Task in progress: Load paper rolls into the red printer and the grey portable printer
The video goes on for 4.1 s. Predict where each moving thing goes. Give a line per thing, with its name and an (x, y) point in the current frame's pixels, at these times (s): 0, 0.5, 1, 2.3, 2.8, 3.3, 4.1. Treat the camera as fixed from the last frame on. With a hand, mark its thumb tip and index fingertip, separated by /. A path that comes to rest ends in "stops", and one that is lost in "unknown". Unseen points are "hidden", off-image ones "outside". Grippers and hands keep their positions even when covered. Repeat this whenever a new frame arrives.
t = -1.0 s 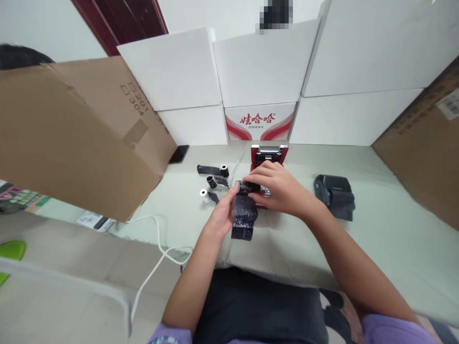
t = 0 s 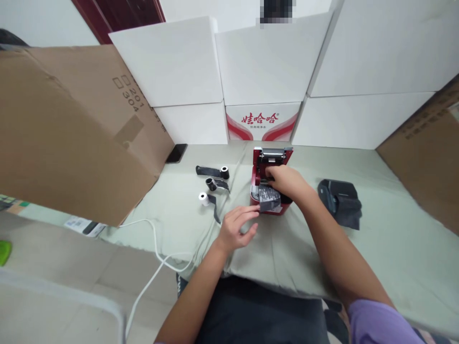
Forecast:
red printer with black lid: (271, 183) (272, 183) (272, 188) (272, 198) (277, 195) (276, 196) (323, 157)
left hand: (255, 227)/(261, 216) (262, 213)/(269, 204) (265, 221)/(267, 203) (261, 210)/(258, 187) (263, 210)/(253, 184) (271, 211)/(250, 180) (316, 169)/(302, 145)
right hand: (271, 181)/(266, 179) (280, 148)/(275, 145) (280, 172)/(277, 156) (278, 176)/(275, 172) (279, 176)/(278, 171) (282, 177)/(281, 178) (325, 147)/(319, 148)

